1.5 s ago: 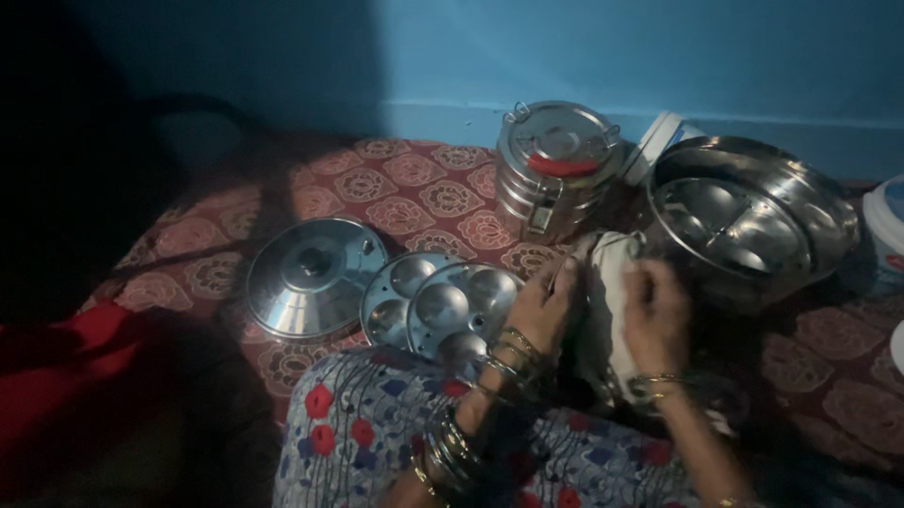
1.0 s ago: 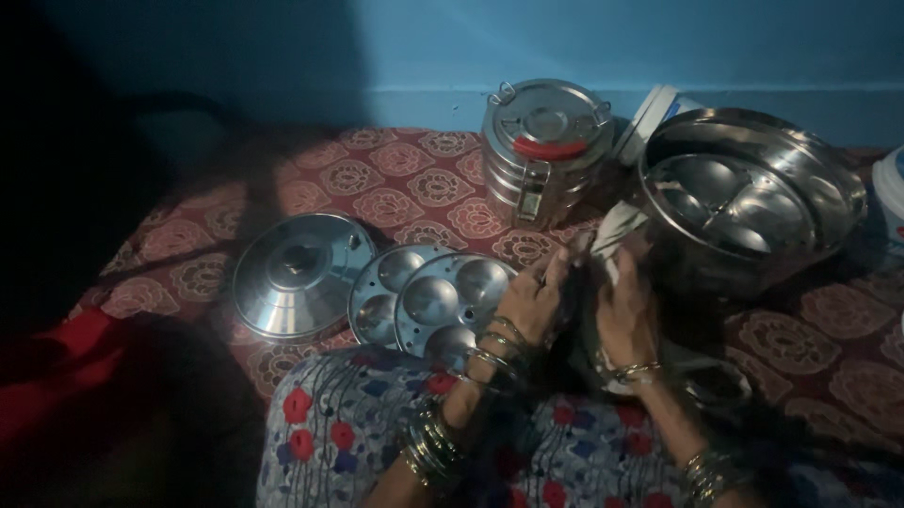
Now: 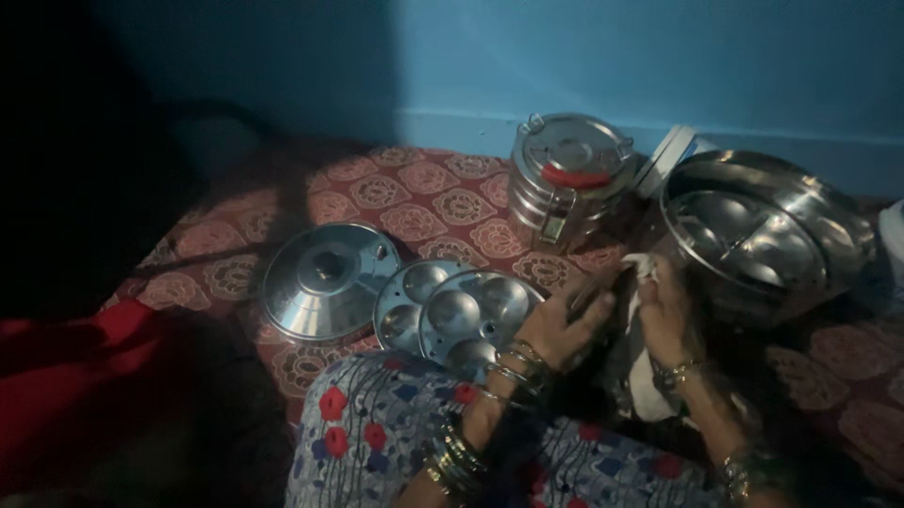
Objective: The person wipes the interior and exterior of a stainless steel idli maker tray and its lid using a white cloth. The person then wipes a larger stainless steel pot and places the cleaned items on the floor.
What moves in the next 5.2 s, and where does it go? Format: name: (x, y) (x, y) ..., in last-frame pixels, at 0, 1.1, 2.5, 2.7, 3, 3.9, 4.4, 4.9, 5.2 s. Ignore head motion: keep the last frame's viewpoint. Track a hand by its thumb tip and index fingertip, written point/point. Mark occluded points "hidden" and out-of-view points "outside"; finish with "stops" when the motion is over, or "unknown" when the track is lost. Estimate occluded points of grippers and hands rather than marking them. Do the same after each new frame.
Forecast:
steel idli tray: (616, 332) (588, 333) (588, 329) (587, 332) (591, 323) (586, 329) (583, 332) (596, 333) (597, 332)
white cloth: (643, 339) (623, 334) (616, 294) (628, 293) (679, 370) (664, 366) (656, 356) (620, 336) (620, 312)
left hand: (603, 300)/(595, 283) (585, 303)/(591, 283) (580, 287)/(571, 271) (578, 288)/(571, 273) (580, 281)/(572, 277) (574, 275)/(573, 274) (577, 277)/(574, 272) (588, 304)/(585, 281) (586, 295)/(583, 278)
right hand: (636, 271)/(636, 253) (613, 278)/(605, 262) (613, 298)/(616, 282) (622, 288)/(623, 274) (619, 340)/(625, 306) (597, 315)/(592, 286) (610, 283)/(616, 264) (615, 275)/(605, 262) (616, 267)/(614, 256)

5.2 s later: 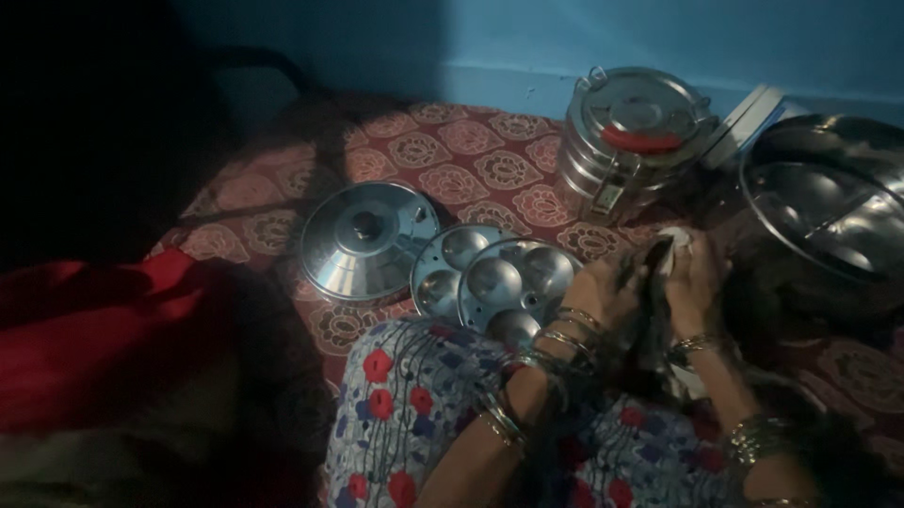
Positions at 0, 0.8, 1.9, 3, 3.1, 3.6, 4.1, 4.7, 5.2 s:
steel idli tray: (648, 308) (635, 297) (657, 304) (638, 296) (630, 299) (652, 304) (635, 313) (641, 300) (644, 305)
white cloth: (672, 289) (720, 348) (698, 294) (721, 340) (720, 339) (722, 336) (677, 303) (721, 352) (720, 337)
left hand: (640, 268)/(637, 250) (631, 251)/(628, 244) (647, 260)/(640, 256) (632, 268)/(620, 253) (630, 267)/(618, 251) (644, 276)/(642, 255) (620, 288)/(629, 253) (620, 286)/(614, 261) (629, 289)/(624, 258)
right hand: (673, 241)/(672, 229) (655, 290)/(653, 264) (698, 264)/(701, 262) (654, 297)/(652, 272) (653, 280)/(655, 264) (689, 289)/(701, 283) (669, 252)/(671, 241) (663, 323)/(675, 285) (692, 283)/(711, 281)

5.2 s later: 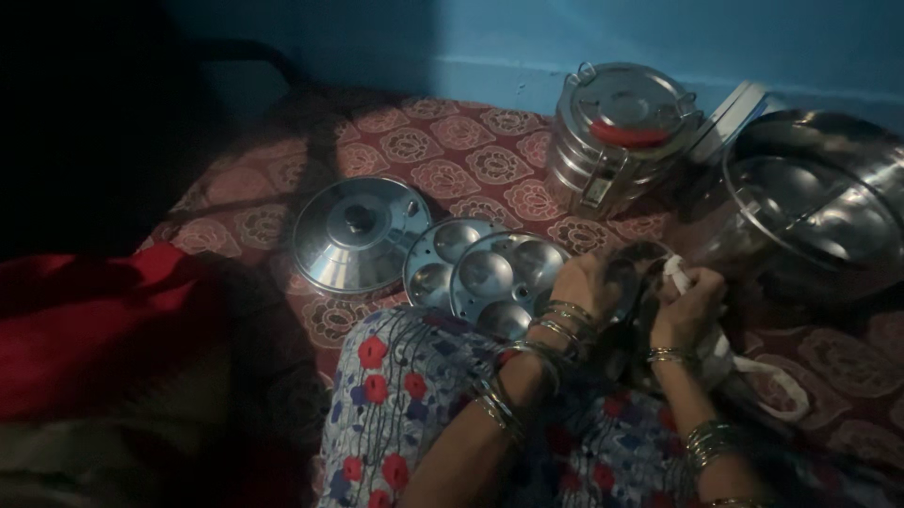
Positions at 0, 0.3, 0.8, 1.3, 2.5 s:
white cloth: (702, 332) (676, 293) (683, 299) (704, 329) (667, 307)
right hand: (677, 280)/(694, 278) (686, 268)/(691, 258) (686, 289)/(699, 271) (655, 315)/(659, 288) (678, 270)/(682, 264)

